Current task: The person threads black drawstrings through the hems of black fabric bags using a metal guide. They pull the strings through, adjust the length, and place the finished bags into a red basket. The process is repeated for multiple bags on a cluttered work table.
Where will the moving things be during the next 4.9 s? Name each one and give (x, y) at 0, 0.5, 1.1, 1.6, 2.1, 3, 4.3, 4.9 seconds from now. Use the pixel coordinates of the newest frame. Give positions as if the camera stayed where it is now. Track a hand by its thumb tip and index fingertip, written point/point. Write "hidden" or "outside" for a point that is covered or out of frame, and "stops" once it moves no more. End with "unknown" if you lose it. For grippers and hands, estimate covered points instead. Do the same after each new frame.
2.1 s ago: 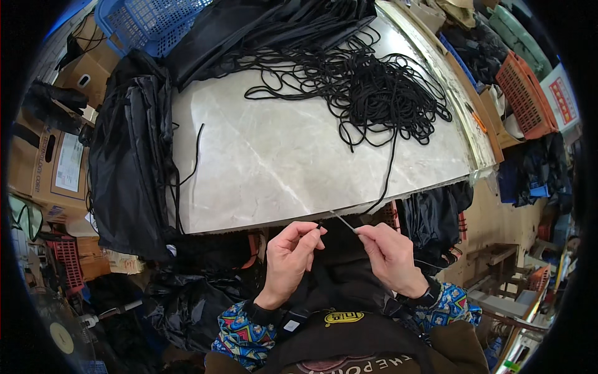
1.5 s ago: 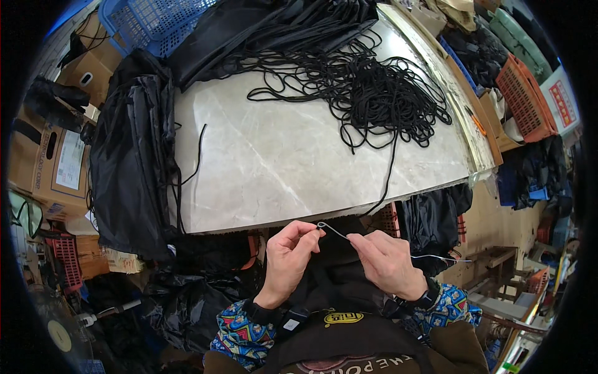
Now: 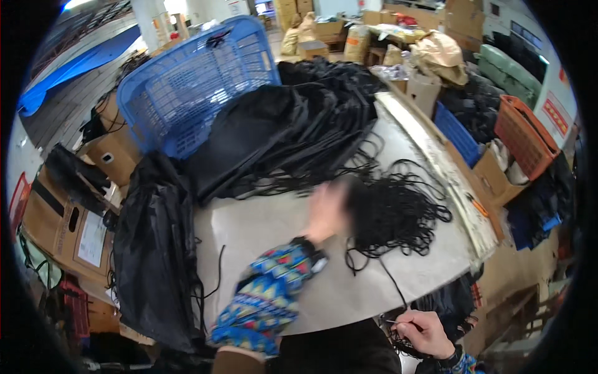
metal threading guide: (392, 322) (392, 308) (390, 334) (388, 299) (364, 326) (343, 335) (357, 318) (366, 314)
black fabric bag: (271, 145) (297, 132) (332, 230) (333, 256) (334, 261) (360, 224) (331, 247) (324, 249)
black drawstring: (393, 280) (395, 279) (414, 281) (412, 282) (401, 293) (407, 297) (387, 290) (387, 286)
left hand: (347, 217)/(340, 186) (249, 154)/(247, 151) (333, 272)/(331, 253) (331, 338)/(340, 349) (336, 336)/(345, 349) (299, 302)/(298, 290) (310, 315)/(308, 307) (324, 321)/(328, 322)
right hand: (399, 325)/(396, 326) (401, 310)/(397, 312) (398, 339)/(397, 336) (387, 311)/(388, 305) (366, 341)/(372, 327) (344, 344)/(350, 339) (347, 326)/(354, 327) (357, 319)/(365, 322)

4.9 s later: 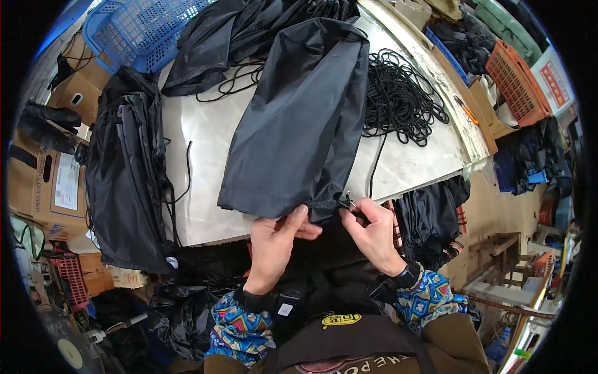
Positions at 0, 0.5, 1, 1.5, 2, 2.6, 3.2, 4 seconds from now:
metal threading guide: (353, 205) (367, 200) (336, 218) (360, 221) (354, 234) hidden hidden (340, 201)
black fabric bag: (299, 126) (294, 119) (297, 120) (273, 106) (269, 108) (288, 69) (302, 106) (290, 112)
black drawstring: (375, 170) (377, 166) (387, 173) (417, 166) (399, 167) (374, 155) (391, 197) (340, 190)
left hand: (304, 209)/(310, 212) (315, 202)/(322, 200) (323, 211)/(324, 208) (264, 193)/(270, 201) (247, 181)/(257, 195) (304, 177)/(302, 180) (242, 185)/(245, 183) (316, 199)/(318, 204)
right hand: (343, 211)/(352, 215) (363, 211)/(364, 202) (346, 228)/(343, 219) (382, 233)/(377, 221) (371, 247)/(366, 238) (354, 205)/(354, 181) (539, 215)/(539, 208) (330, 205)/(331, 201)

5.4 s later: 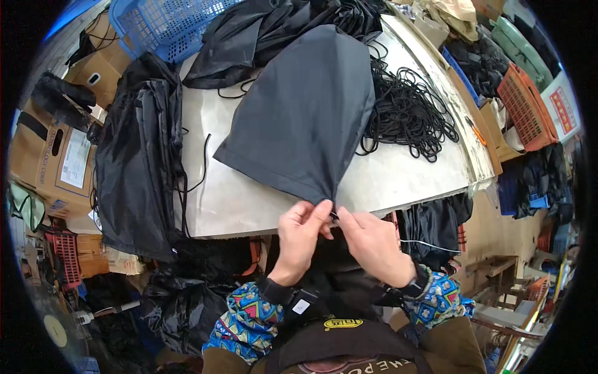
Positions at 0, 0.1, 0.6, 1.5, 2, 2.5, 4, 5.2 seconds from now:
metal threading guide: (404, 241) (366, 219) (359, 237) hidden hidden hidden hidden hidden
black fabric bag: (301, 114) (282, 101) (289, 111) (399, 112) (414, 145) (386, 131) (402, 166) (353, 116)
black drawstring: (335, 216) (317, 218) (333, 221) hidden hidden (514, 252) (274, 199) (224, 172)
left hand: (320, 198)/(321, 210) (268, 179)/(272, 190) (266, 174)/(282, 194) (383, 226)/(376, 226) (341, 201)/(350, 199) (303, 187)/(320, 179) (238, 191)/(233, 182) (307, 212)/(320, 187)
right hand: (350, 230)/(346, 210) (381, 226)/(380, 218) (373, 248)/(371, 238) (431, 157)/(441, 106) unknown

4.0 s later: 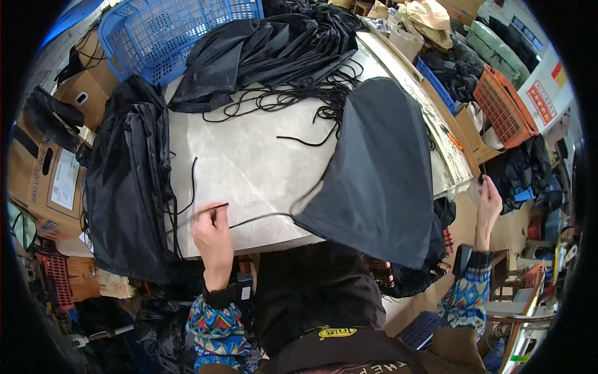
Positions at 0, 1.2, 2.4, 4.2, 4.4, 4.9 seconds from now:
metal threading guide: hidden hidden hidden hidden (313, 256) (340, 246)
black fabric bag: (378, 178) (328, 136) (309, 115) stops
black drawstring: (262, 217) (215, 193) stops
black drawstring: hidden hidden (343, 210) (308, 226) (305, 232) (317, 237)
left hand: (227, 211)/(221, 203) (293, 228)/(303, 203) (271, 300)/(276, 299) (308, 238)/(317, 233) (304, 237)/(312, 232) (310, 241)/(315, 236)
right hand: (481, 182)/(481, 172) (358, 212)/(360, 191) (406, 216)/(400, 194) (326, 263)/(315, 261) (326, 265)/(314, 263) (352, 258)/(337, 256)

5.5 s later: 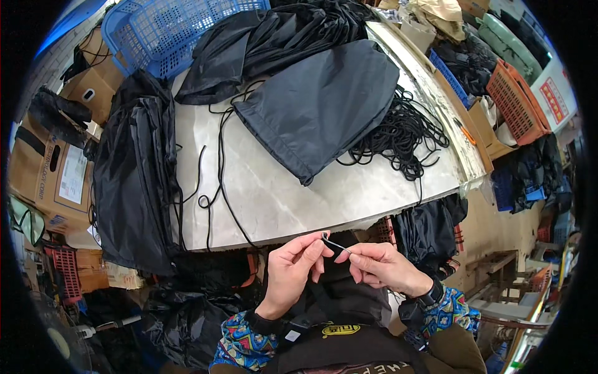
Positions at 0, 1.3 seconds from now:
metal threading guide: (340, 247) (363, 200)
black drawstring: (327, 240) (351, 187)
left hand: (318, 241)/(326, 234) (311, 175)/(305, 189)
right hand: (353, 257)/(337, 263) (353, 211)/(352, 203)

